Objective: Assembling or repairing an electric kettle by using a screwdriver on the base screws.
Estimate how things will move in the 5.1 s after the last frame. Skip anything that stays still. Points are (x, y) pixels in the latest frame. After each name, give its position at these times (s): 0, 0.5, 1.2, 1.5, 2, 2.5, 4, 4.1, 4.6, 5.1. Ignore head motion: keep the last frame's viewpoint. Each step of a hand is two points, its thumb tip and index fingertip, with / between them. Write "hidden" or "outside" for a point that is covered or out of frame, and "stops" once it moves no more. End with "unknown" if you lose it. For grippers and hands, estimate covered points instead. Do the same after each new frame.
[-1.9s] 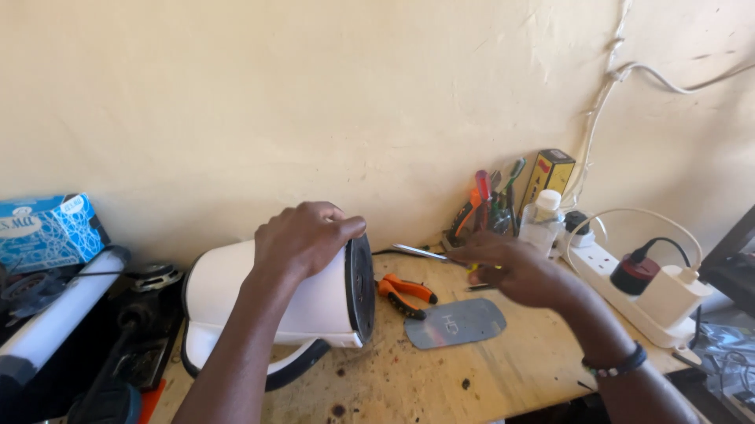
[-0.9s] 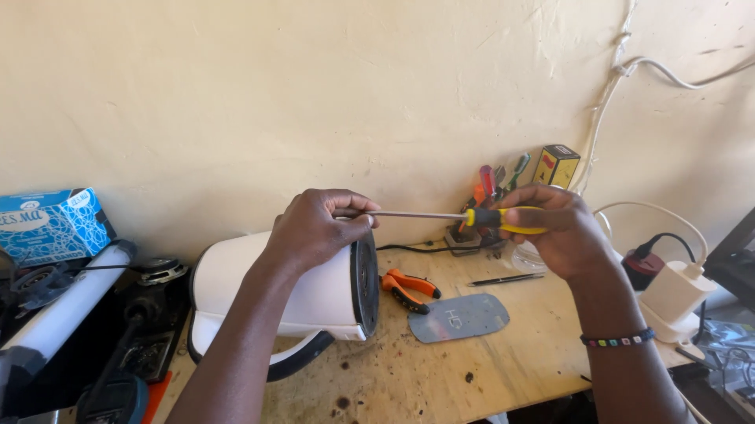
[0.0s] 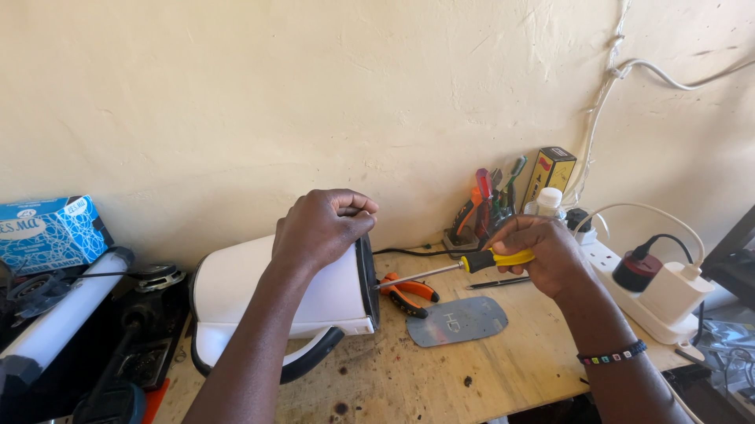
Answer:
right hand: (499, 245)/(493, 239) (499, 244)/(492, 240) (500, 243)/(494, 240) (499, 243)/(493, 241) (510, 249)/(496, 239) (512, 252)/(506, 236) (503, 247)/(487, 231) (500, 210)/(484, 233) (499, 223)/(480, 226) (499, 242)/(480, 226)

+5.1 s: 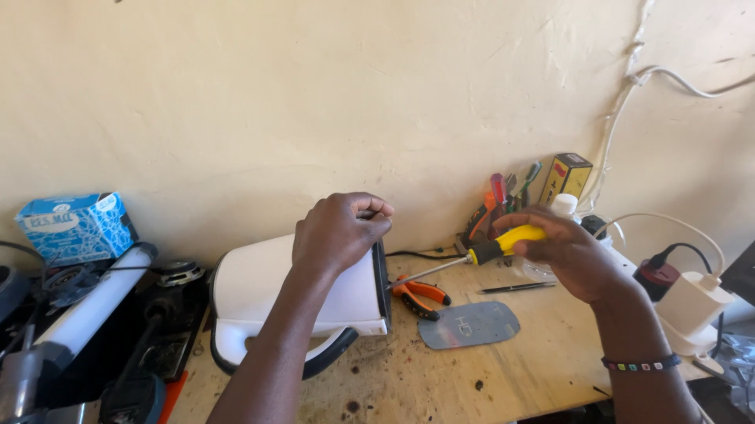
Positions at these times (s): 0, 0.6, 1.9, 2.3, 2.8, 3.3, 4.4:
right hand: (514, 248)/(495, 232) (515, 238)/(495, 234) (521, 248)/(500, 234) (508, 251)/(491, 234) (513, 239)/(498, 248) (516, 270)/(509, 248) (525, 258)/(515, 249)

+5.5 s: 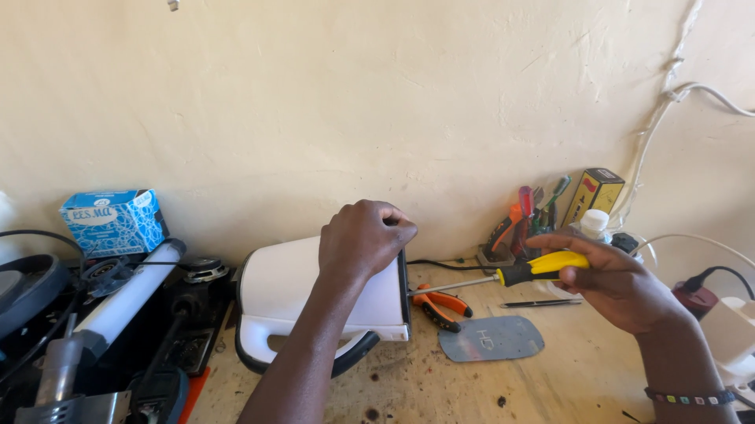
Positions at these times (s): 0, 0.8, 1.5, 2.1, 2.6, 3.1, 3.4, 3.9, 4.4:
left hand: (403, 231)/(408, 231) (402, 232)/(408, 229) (401, 234)/(409, 233) (402, 232)/(407, 230) (402, 231)/(407, 230) (401, 231)/(407, 231) (402, 231)/(407, 230) (402, 232)/(405, 232) (403, 234)/(391, 251)
right hand: (562, 273)/(531, 245) (551, 267)/(527, 246) (529, 272)/(524, 270) (539, 274)/(528, 273) (547, 284)/(534, 260) (541, 290)/(527, 263) (540, 275)/(522, 268) (529, 317)/(512, 276) (526, 306)/(507, 281)

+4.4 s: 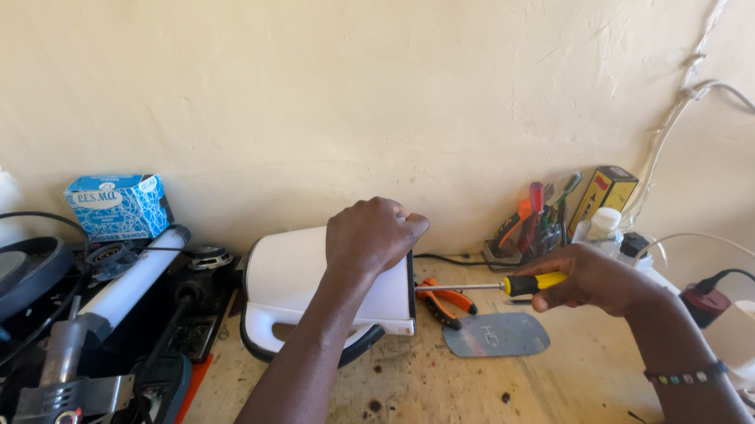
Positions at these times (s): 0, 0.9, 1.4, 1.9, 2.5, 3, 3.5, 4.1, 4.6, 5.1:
white electric kettle: (328, 287) (330, 289) (330, 291) (330, 292) (329, 295) (326, 290) (325, 285) (327, 280) (322, 278) (285, 274)
yellow and black screwdriver: (506, 286) (504, 278) (516, 257) (492, 308) stops
small metal screw: hidden hidden hidden hidden hidden hidden (457, 259) (390, 264) (380, 264) (349, 262)
left hand: (413, 226)/(399, 243) (418, 237)/(405, 220) (424, 236)/(406, 220) (418, 235)/(399, 215) (422, 239)/(400, 218) (404, 228)/(390, 222) (375, 220)/(378, 219) (349, 207)/(369, 201) (347, 200)/(369, 195) (285, 193)/(329, 192)
right hand: (534, 302)/(514, 277) (536, 260)/(528, 262) (540, 257)/(541, 255) (547, 257)/(540, 266) (541, 274)/(543, 279) (507, 261)/(502, 247) (456, 268)/(456, 251) (385, 269)/(381, 257) (375, 268)/(369, 259) (330, 254)/(328, 245)

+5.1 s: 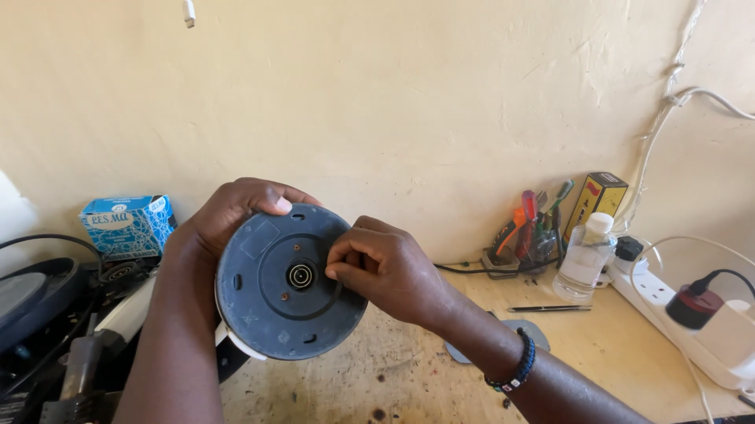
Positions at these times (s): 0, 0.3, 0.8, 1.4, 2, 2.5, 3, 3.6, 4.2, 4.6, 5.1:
white electric kettle: (289, 290) (289, 288) (290, 290) (284, 290) (296, 285) (283, 289) (294, 296) (307, 287) stops
yellow and black screwdriver: (493, 316) (493, 316) (493, 316) (493, 316) (493, 316) (481, 291) (466, 193) (471, 214) (466, 215) (462, 218) (466, 234)
small metal screw: (347, 276) (325, 275) (325, 275) (325, 275) (325, 275) (325, 275) (325, 275) (325, 275) (349, 269) stops
left hand: (287, 213)/(328, 209) (285, 215)/(325, 208) (279, 209)/(315, 199) (281, 216)/(315, 207) (301, 212)/(324, 201) (272, 215)/(301, 200) (290, 215)/(314, 214) (308, 208)/(329, 210) stops
right hand: (331, 269)/(329, 260) (337, 254)/(338, 242) (294, 262)/(301, 196) (332, 262)/(338, 198) (398, 254)/(394, 242) (485, 304)/(490, 296) (519, 206)/(511, 184) (527, 174)/(552, 146) (520, 177)/(544, 151) (517, 182)/(542, 154) (524, 215)/(559, 174)

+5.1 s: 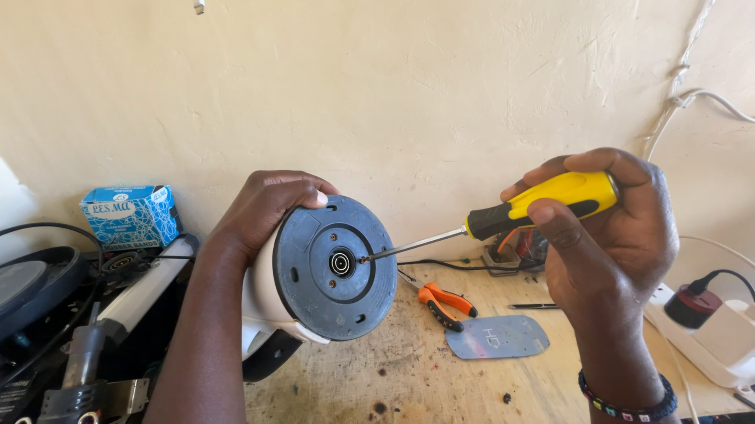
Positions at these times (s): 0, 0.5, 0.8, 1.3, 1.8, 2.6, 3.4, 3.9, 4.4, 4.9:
white electric kettle: (315, 278) (314, 279) (315, 278) (316, 279) (316, 278) (316, 278) (315, 278) (324, 276) (328, 274) (331, 274)
yellow and black screwdriver: (481, 225) (480, 236) (480, 242) (482, 239) (482, 247) (473, 242) (485, 231) (486, 215) stops
small metal screw: (361, 259) (360, 260) (361, 261) (362, 260) (363, 259) (363, 259) (362, 260) (369, 258) (375, 256) (377, 256)
left hand: (317, 199)/(338, 202) (315, 199)/(336, 201) (315, 198)/(336, 202) (317, 198)/(338, 202) (318, 198)/(338, 200) (319, 197)/(339, 201) (318, 198)/(338, 201) (328, 197)/(347, 200) (339, 197)/(354, 200) (341, 197)/(358, 199)
right hand: (539, 208)/(575, 168) (559, 241)/(582, 197) (560, 254)/(578, 213) (561, 246)/(576, 200) (566, 267)/(579, 231) (538, 235)/(566, 195) (548, 215)/(580, 183) (532, 202)/(553, 161) (549, 205)/(541, 153) (535, 159)/(526, 170)

